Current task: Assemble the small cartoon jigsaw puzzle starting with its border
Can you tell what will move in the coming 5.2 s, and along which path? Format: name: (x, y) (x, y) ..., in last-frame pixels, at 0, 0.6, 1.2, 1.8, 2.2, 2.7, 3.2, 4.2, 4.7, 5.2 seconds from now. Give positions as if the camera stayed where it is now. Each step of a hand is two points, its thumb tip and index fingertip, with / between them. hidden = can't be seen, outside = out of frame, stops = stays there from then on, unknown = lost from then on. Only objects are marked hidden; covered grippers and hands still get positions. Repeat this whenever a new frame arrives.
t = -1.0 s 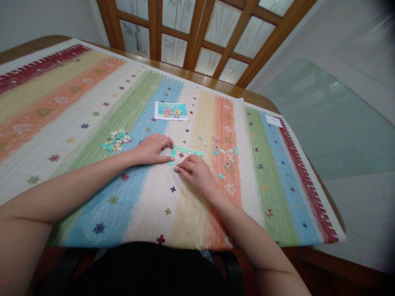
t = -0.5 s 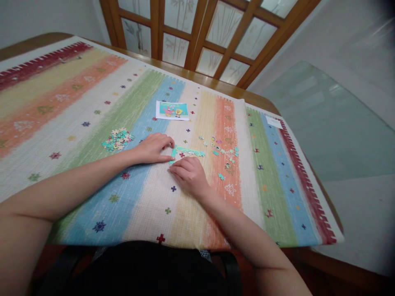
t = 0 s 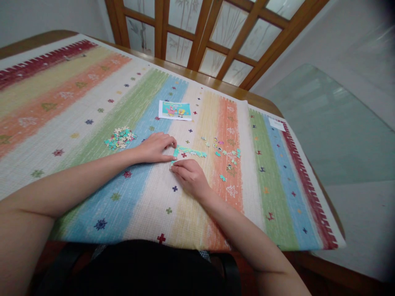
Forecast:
right hand: (174, 171)/(169, 172) (171, 171)/(171, 171) (175, 177)/(171, 173) (202, 155)/(196, 151) (234, 144)/(230, 140) (249, 142)/(246, 138) (239, 153)/(236, 149) (244, 160)/(240, 157) (238, 163)/(238, 164) (230, 155)/(227, 156)

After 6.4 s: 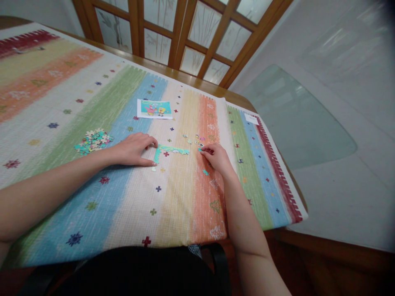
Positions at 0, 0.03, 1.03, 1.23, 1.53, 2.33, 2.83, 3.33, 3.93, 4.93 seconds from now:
turquoise puzzle piece: (201, 150) (201, 150) (176, 161) (171, 164) (167, 165) (161, 166) (161, 166) (160, 168) (163, 169) (186, 152)
left hand: (155, 164)/(155, 148) (155, 164)/(155, 148) (155, 162)/(156, 148) (154, 161)/(156, 148) (153, 160)/(155, 148) (153, 161)/(156, 148) (152, 172)/(155, 149) (155, 174)/(157, 162) stops
right hand: (203, 152)/(202, 152) (203, 152)/(202, 152) (176, 158)/(178, 159) (171, 161)/(173, 162) (167, 162)/(169, 163) (163, 166)/(159, 164) (163, 165)/(159, 163) (162, 168)/(163, 168) (165, 171)/(160, 171) (186, 154)/(186, 153)

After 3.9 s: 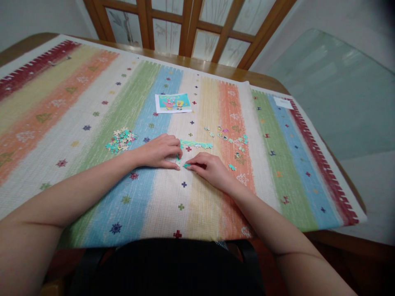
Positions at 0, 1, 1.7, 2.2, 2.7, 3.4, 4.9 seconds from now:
turquoise puzzle piece: (186, 165) (210, 146) (231, 153) (252, 149) (240, 147) (229, 149) (229, 149)
left hand: (179, 170)/(179, 160) (180, 168)/(179, 159) (180, 169)/(179, 160) (180, 161)/(178, 158) unknown
right hand: (189, 167)/(184, 167) (211, 148)/(210, 147) (234, 156)/(230, 153) (255, 150)/(251, 148) (243, 149)/(239, 146) (233, 140)/(235, 143) (228, 139)/(225, 138)

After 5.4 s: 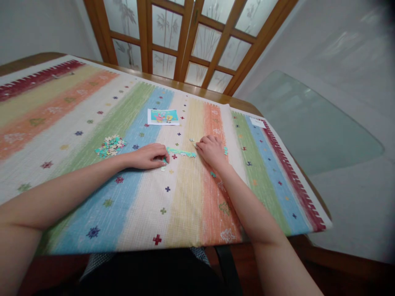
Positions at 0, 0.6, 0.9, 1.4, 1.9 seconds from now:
pale green and yellow puzzle piece: (195, 146) (164, 167) (165, 167) (166, 167) (170, 168)
right hand: (198, 146)/(198, 147) (172, 172)/(167, 173) (171, 173)/(167, 174) (170, 174)/(167, 173) (172, 171)/(171, 173)

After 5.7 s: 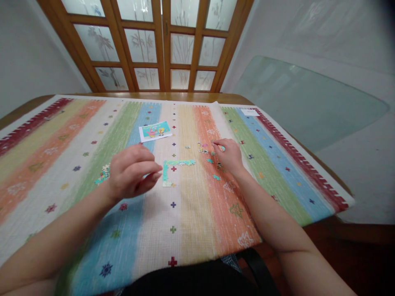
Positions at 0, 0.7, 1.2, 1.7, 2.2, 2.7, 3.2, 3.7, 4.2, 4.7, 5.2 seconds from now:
left hand: (157, 166)/(158, 166) (162, 162)/(167, 159) (166, 172)/(176, 165) (167, 173)/(175, 166) (165, 172)/(175, 165) (165, 173)/(175, 165) (165, 172)/(175, 166) (165, 172)/(175, 165) (167, 175)/(175, 166) (171, 183)/(176, 164) (171, 184)/(176, 164)
right hand: (214, 145)/(211, 145) (213, 149)/(211, 151) (199, 151)/(195, 148) (218, 143)/(213, 143) (224, 151)/(218, 148) (230, 150)/(227, 148) (228, 147)/(227, 149) (225, 153)/(225, 153) (223, 154)/(228, 151) (222, 151)/(224, 148) (225, 149)/(223, 144)

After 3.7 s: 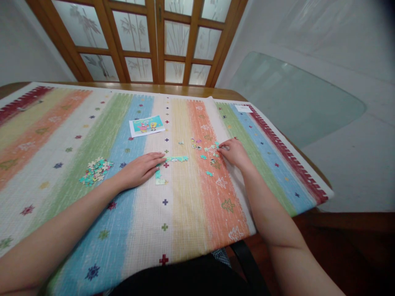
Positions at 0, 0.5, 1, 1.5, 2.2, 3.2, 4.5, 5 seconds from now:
left hand: (157, 168)/(167, 161) (159, 171)/(167, 162) (163, 180)/(169, 160) stops
right hand: (218, 149)/(218, 148) (216, 150)/(221, 147) (216, 147)/(217, 144) (218, 145)/(217, 139) (199, 141)/(198, 140) (203, 149)/(201, 148) (203, 148)/(201, 148) (197, 147)/(195, 147)

